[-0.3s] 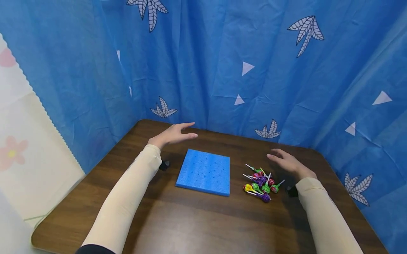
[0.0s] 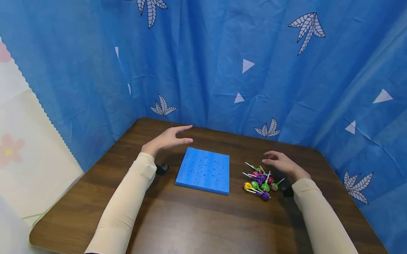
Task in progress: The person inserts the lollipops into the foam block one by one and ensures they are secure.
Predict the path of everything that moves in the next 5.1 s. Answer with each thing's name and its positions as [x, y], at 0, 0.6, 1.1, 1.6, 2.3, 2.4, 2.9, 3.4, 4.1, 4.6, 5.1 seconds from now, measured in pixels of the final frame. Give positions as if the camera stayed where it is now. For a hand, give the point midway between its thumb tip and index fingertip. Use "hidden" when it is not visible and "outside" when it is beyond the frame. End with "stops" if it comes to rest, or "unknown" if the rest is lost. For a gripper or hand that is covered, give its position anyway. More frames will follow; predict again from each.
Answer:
green and red wrapped lollipop: [256, 169] [256, 169] [256, 169] [256, 169] [256, 168] [256, 168] [255, 165] [254, 160] [252, 154] [249, 152] [244, 152]
left hand: [191, 134] [189, 150] [189, 160] [189, 169] stops
right hand: [264, 159] [260, 166] [258, 170] [258, 172] [258, 171] [258, 171] [257, 166] [257, 160] [255, 154] [251, 150] [245, 148]

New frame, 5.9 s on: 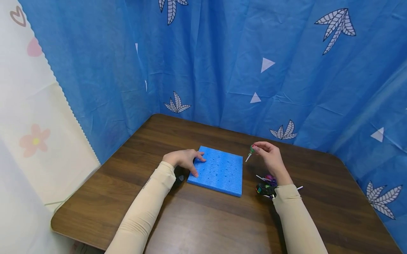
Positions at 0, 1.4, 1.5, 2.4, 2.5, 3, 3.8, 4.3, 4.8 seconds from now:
green and red wrapped lollipop: [252, 150] [236, 147] [235, 146] [227, 147] [225, 147] [219, 145] [210, 145] stops
right hand: [255, 146] [239, 143] [238, 143] [229, 144] [228, 144] [222, 142] [212, 142] [210, 144] [209, 145]

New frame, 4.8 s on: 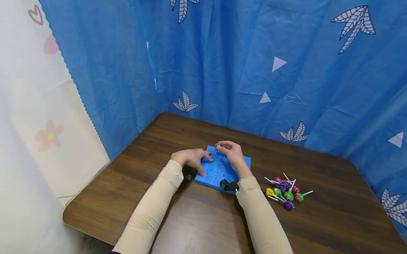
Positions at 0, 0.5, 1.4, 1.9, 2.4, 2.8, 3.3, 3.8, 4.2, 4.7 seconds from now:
pink-red wrapped lollipop: [277, 180] [277, 180] [277, 180] [277, 180] [277, 180] [278, 179] [279, 179] [276, 175] [275, 169] [271, 164]
right hand: [218, 145] [222, 143] [265, 150] [277, 167] [278, 176] [278, 179] [278, 180] [276, 176] [274, 170] [272, 163]

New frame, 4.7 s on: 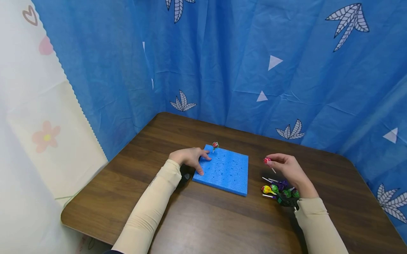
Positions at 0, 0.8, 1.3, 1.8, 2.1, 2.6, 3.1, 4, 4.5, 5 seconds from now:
pink-red wrapped lollipop: [268, 162] [261, 155] [255, 150] [248, 149] [245, 148] [240, 145] [236, 144] [230, 145] stops
right hand: [268, 161] [262, 153] [256, 150] [249, 148] [246, 146] [241, 145] [237, 143] [232, 144] stops

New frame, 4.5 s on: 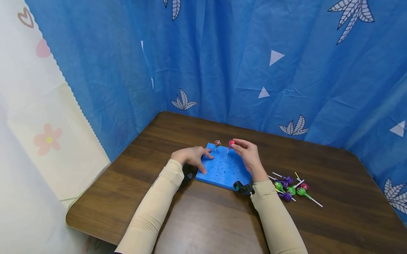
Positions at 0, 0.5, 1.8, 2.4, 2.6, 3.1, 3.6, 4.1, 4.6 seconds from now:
right hand: [233, 142] [232, 144] [232, 146] [243, 141] [251, 141] [272, 152] [287, 165] [292, 175] [290, 179]

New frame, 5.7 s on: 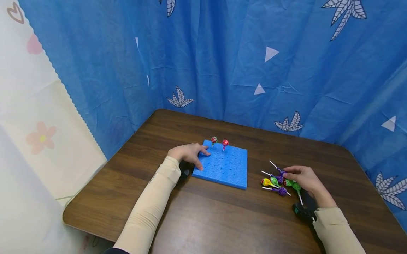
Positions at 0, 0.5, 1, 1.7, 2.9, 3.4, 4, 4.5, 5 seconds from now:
purple wrapped lollipop: [282, 172] [283, 168] [283, 164] [277, 155] [262, 146] [257, 143] [250, 142] [244, 139] [241, 140]
right hand: [285, 174] [286, 171] [286, 165] [281, 153] [265, 142] [260, 141] [252, 139] [245, 137] [242, 139]

